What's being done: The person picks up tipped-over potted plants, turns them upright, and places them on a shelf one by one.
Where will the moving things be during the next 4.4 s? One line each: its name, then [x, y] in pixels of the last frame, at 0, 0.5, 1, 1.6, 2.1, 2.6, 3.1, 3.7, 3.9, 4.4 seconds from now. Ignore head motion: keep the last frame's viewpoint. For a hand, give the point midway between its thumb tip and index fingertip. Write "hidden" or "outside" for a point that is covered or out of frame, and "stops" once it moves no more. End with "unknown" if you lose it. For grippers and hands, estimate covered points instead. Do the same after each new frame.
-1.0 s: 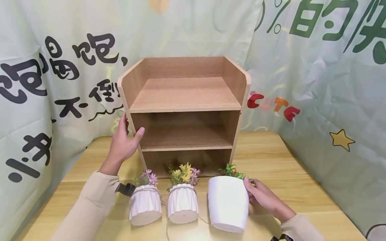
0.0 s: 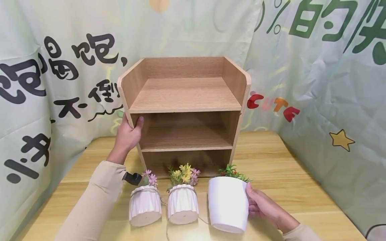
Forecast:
large white pot with red flowers: [229, 199] [228, 200] [227, 199] [227, 199] [231, 200] [233, 200] [236, 199] [239, 194] [239, 192] [241, 187]
right hand: [250, 191] [244, 196] [238, 195] [238, 194] [243, 193] [248, 192] [251, 191] [254, 186] [254, 184] [256, 182]

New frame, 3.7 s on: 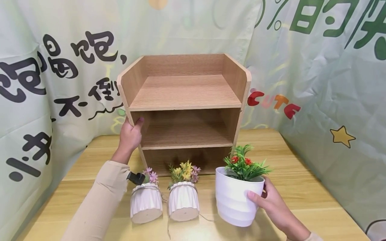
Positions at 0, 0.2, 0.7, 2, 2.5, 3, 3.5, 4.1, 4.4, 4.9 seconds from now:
large white pot with red flowers: [239, 191] [240, 189] [241, 185] [245, 169] [246, 161] [246, 152] [245, 144] [246, 133] [245, 127] [243, 118]
right hand: [254, 183] [255, 181] [256, 179] [260, 163] [261, 155] [261, 145] [262, 139] [263, 128] [262, 123] [260, 114]

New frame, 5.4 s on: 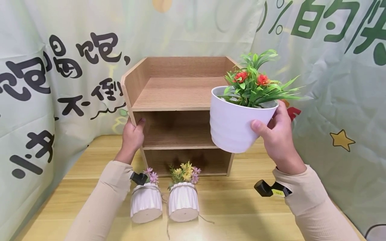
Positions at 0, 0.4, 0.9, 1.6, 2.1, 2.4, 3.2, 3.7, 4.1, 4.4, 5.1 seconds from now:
large white pot with red flowers: [242, 112] [242, 106] [240, 97] [241, 86] [239, 79] [239, 78] [234, 75] [230, 74] [227, 74] stops
right hand: [260, 108] [261, 101] [258, 91] [258, 80] [257, 74] [254, 74] [246, 71] [241, 69] [239, 69] [237, 70] [235, 69]

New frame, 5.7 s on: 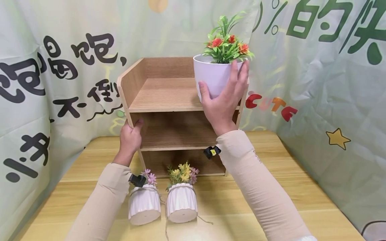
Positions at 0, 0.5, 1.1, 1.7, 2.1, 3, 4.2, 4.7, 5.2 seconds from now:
right hand: [221, 71] [213, 73] [213, 73] [214, 72] [214, 72] [216, 75] [217, 110] [213, 129] [207, 148]

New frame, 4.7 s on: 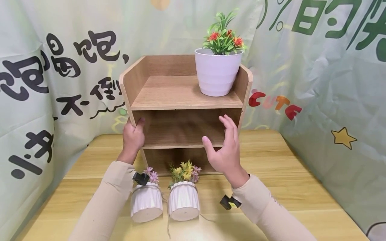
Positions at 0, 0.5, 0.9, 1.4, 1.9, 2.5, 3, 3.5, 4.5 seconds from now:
right hand: [215, 127] [209, 147] [205, 159] [202, 172] [196, 185] [184, 195] [185, 200] [185, 201] [188, 195]

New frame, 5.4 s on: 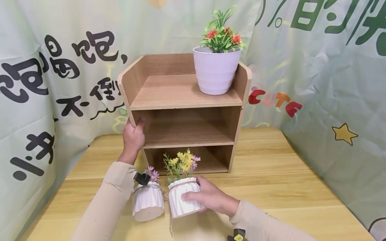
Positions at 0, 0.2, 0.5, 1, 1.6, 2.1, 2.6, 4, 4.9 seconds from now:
ribbed white pot with yellow flowers: [185, 191] [185, 190] [185, 188] [184, 187] [185, 184] [185, 180] [185, 172] [184, 146] [184, 128]
right hand: [188, 192] [187, 190] [189, 187] [189, 183] [190, 178] [190, 174] [191, 167] [190, 140] [190, 122]

